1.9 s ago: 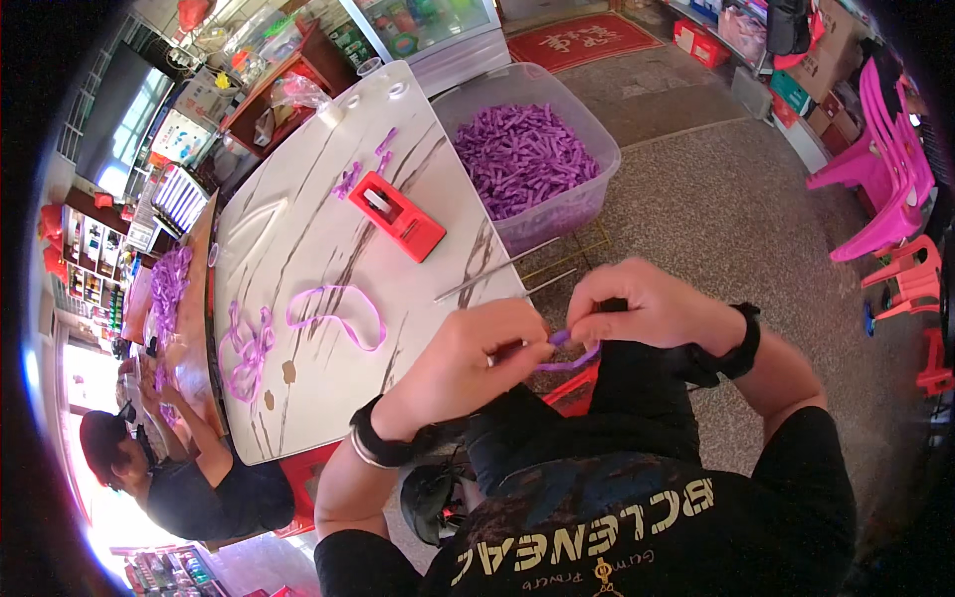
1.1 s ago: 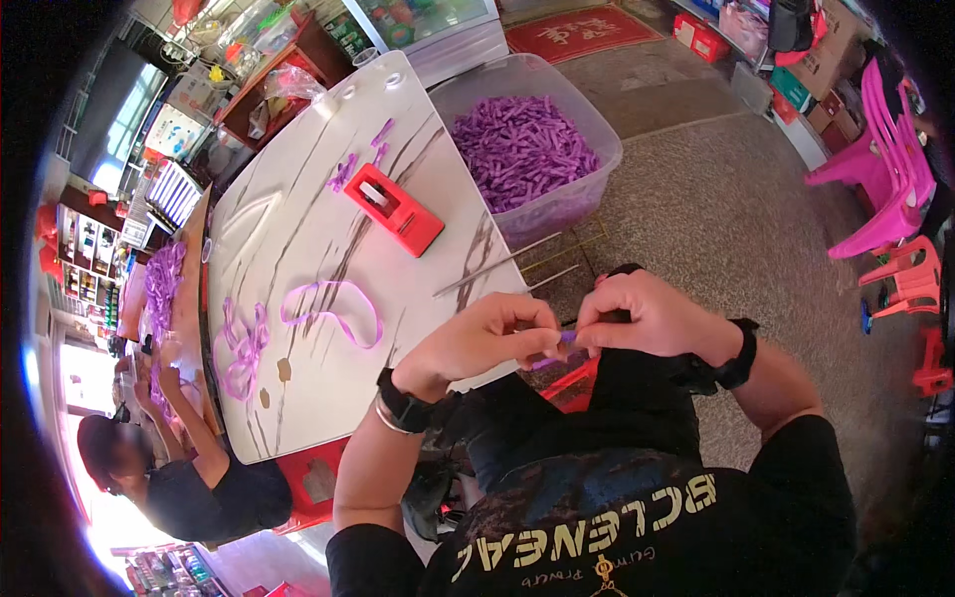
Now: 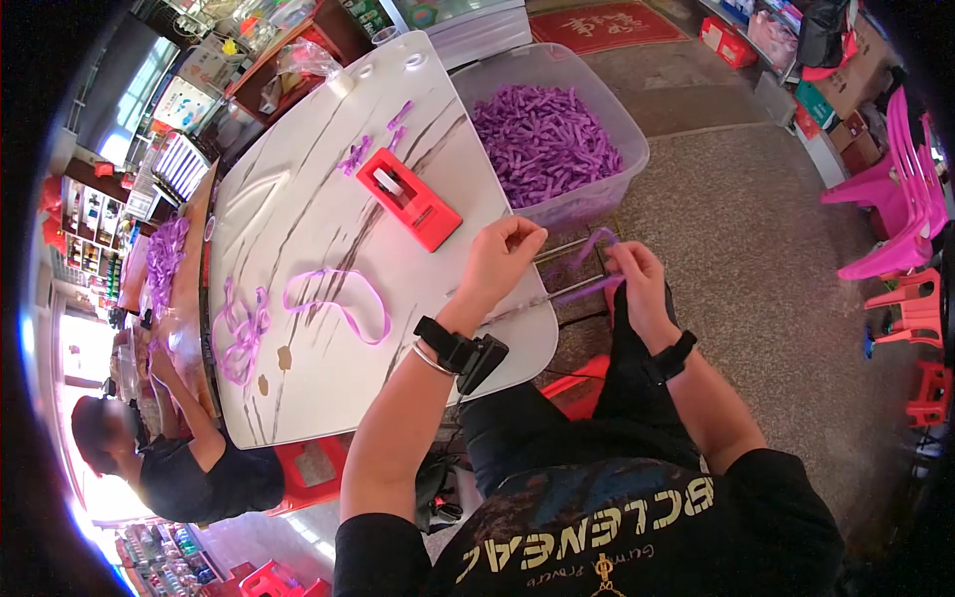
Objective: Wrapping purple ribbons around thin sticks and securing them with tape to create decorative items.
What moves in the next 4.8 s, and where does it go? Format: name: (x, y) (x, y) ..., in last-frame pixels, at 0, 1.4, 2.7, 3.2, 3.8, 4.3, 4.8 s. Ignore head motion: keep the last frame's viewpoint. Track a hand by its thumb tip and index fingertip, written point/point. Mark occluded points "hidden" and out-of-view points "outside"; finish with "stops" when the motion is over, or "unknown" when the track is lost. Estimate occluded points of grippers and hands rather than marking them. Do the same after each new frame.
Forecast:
purple ribbon: (594, 263) (588, 328) (605, 358) (604, 309) (537, 204) (555, 253) (578, 301)
left hand: (540, 238)/(537, 240) (556, 238)/(541, 238) (554, 230)/(539, 233) (549, 236)/(539, 236) (541, 234)/(534, 238) (551, 250)/(545, 246) (555, 251)/(545, 250)
right hand: (612, 250)/(603, 252) (622, 416)/(627, 413) (638, 467)/(628, 465) (680, 432)/(652, 400) (503, 116)/(490, 126) (533, 201)/(538, 211) (605, 351)/(596, 362)

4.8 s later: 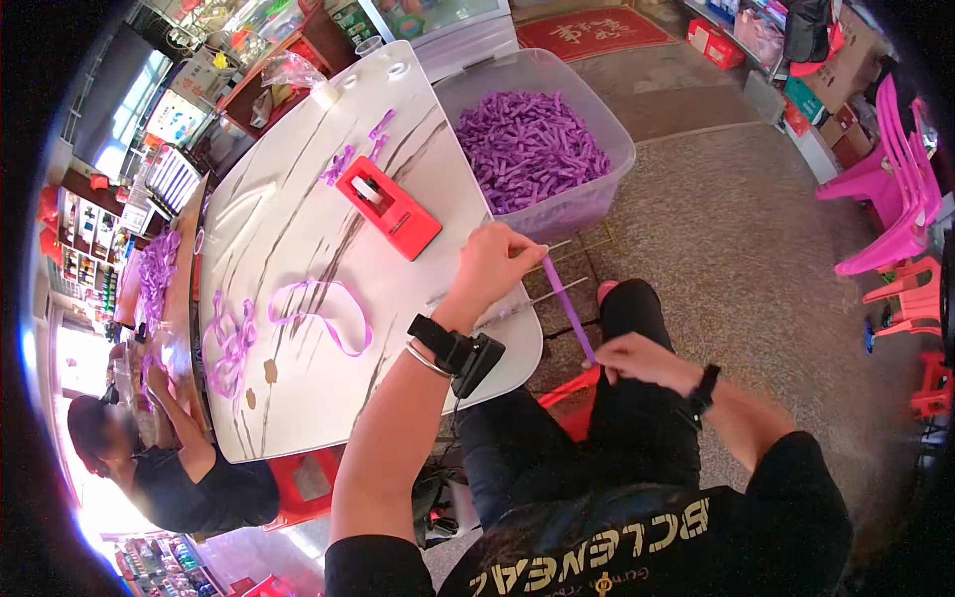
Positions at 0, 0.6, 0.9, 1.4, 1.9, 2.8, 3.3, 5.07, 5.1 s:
purple ribbon: (567, 306) (565, 301) (541, 245) (549, 260) (554, 274) stops
left hand: (541, 255)/(531, 254) (538, 252)/(528, 253) (520, 235)/(517, 240) (534, 242)/(529, 241) (543, 252)/(534, 250) (539, 323)/(561, 318) (542, 320)/(556, 300) (547, 330)/(564, 298) (547, 330)/(566, 295)
right hand: (597, 358)/(589, 369) (606, 350)/(580, 349) (530, 197)/(516, 204) (534, 218)/(525, 227) (564, 294)/(564, 304) (564, 299)/(564, 304) (584, 270)/(589, 298) (537, 256)/(554, 257) (545, 264)/(565, 263)

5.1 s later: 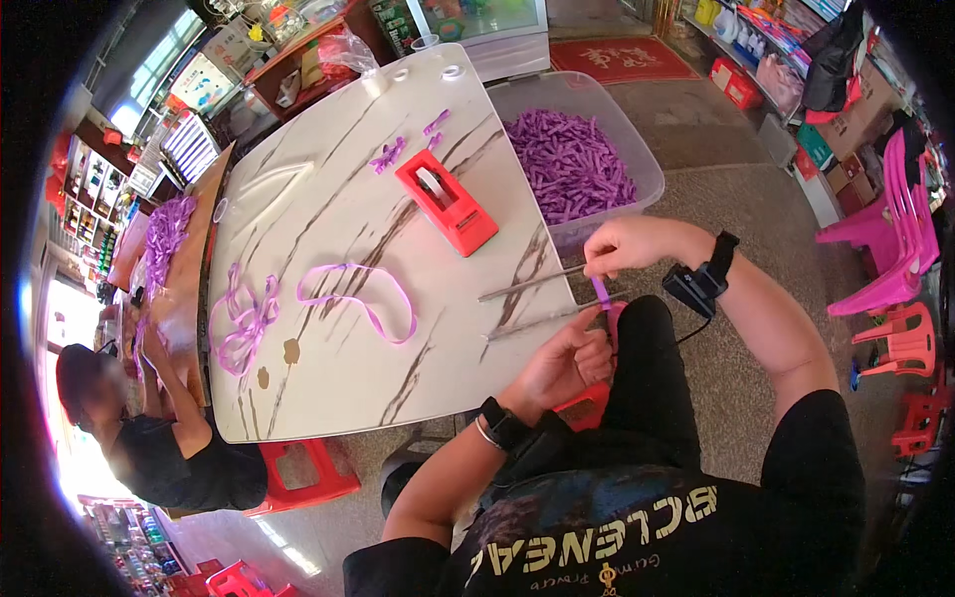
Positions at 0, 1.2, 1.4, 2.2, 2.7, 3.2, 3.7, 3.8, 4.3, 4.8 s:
right hand: (590, 277)/(605, 277) (579, 282)/(558, 290) (584, 279)/(567, 290) (594, 281)/(593, 288) (601, 278)/(601, 289) (591, 286)/(581, 292) (578, 286)/(568, 298) (578, 283)/(568, 295) (593, 280)/(611, 280) (605, 280)/(607, 287)

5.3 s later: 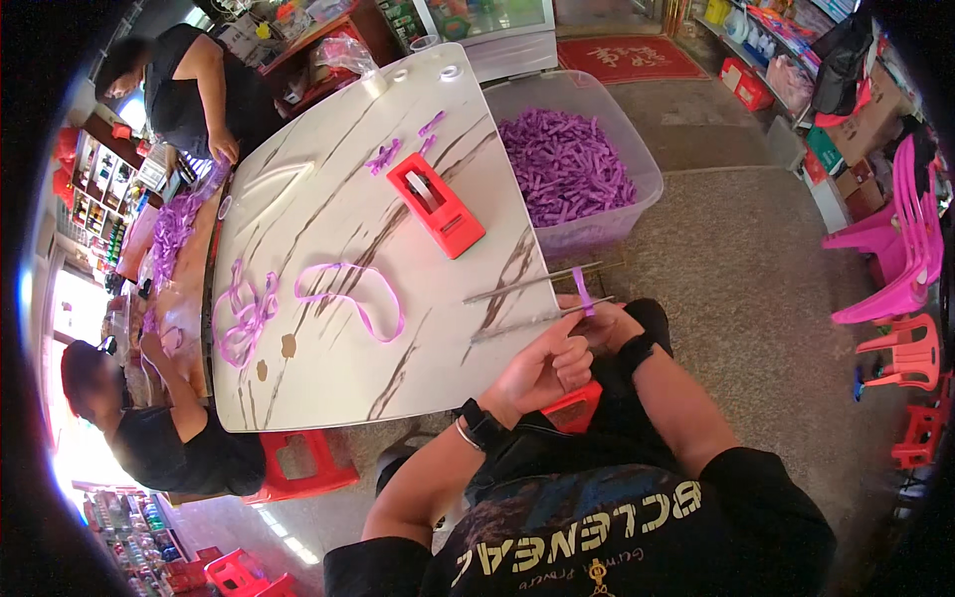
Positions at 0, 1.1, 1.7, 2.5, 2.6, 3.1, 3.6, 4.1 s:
purple ribbon: (582, 291) (631, 330) (516, 212) (395, 140) stops
left hand: (571, 338)/(587, 315) (607, 340)/(623, 322) (473, 232)/(477, 220) outside/(582, 556) outside/(588, 565) outside/(670, 592) outside outside
right hand: (562, 301)/(548, 307) (633, 346)/(631, 355) (669, 278)/(667, 227) (868, 444)/(934, 270) (839, 457)/(920, 260) (207, 558)/(120, 478) (844, 472)/(928, 271) unknown

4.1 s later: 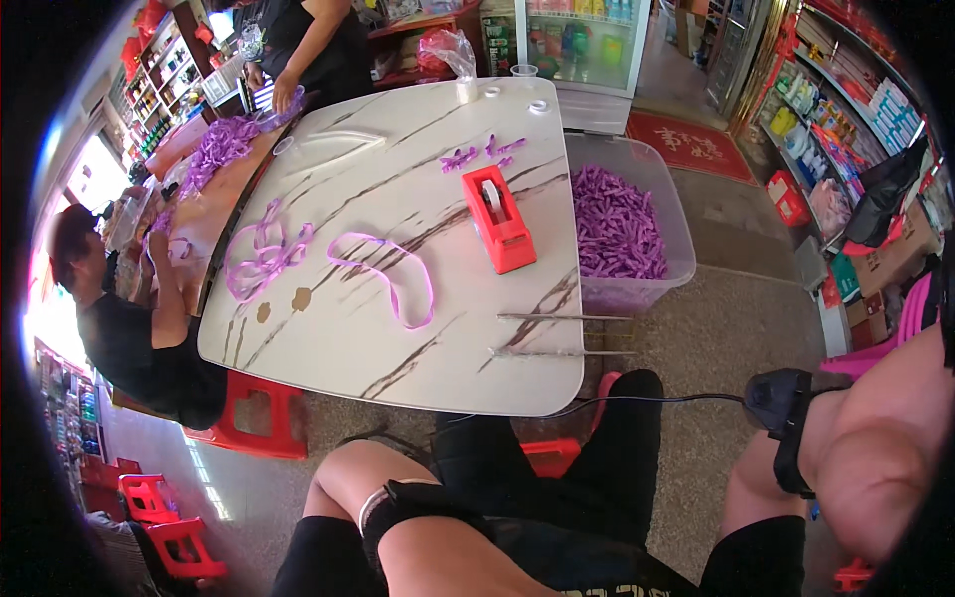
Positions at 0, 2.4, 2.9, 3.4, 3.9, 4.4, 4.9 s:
purple ribbon: (385, 273) (385, 273) (385, 273) (394, 270) (571, 402) (640, 429) (684, 402)
right hand: (851, 463)/(913, 240) (910, 363)/(934, 192) (872, 369)/(891, 245) (721, 394)/(719, 365) (616, 384)/(614, 325) (669, 384)/(669, 375) (711, 358)/(690, 362)

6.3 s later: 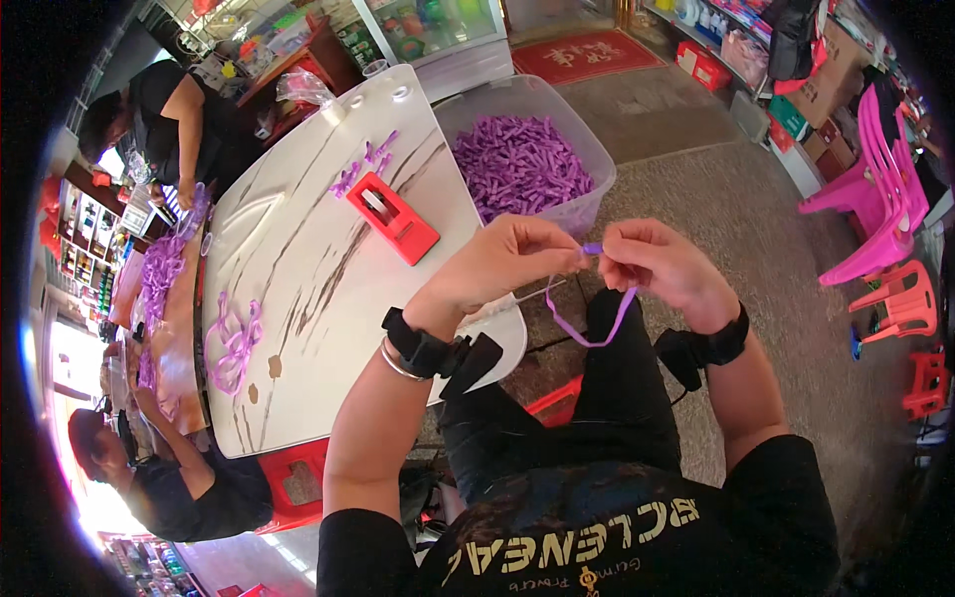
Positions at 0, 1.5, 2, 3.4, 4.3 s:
purple ribbon: (591, 296) (541, 328) (574, 377) (499, 200) (542, 300)
left hand: (567, 257)/(572, 260) (525, 255)/(514, 253) (526, 247)/(516, 249) (516, 257)/(511, 261) (523, 263)/(513, 264)
right hand: (610, 244)/(607, 267) (576, 381)/(574, 376) (614, 455)/(610, 456) (476, 111)/(459, 125) (568, 328)/(563, 336)

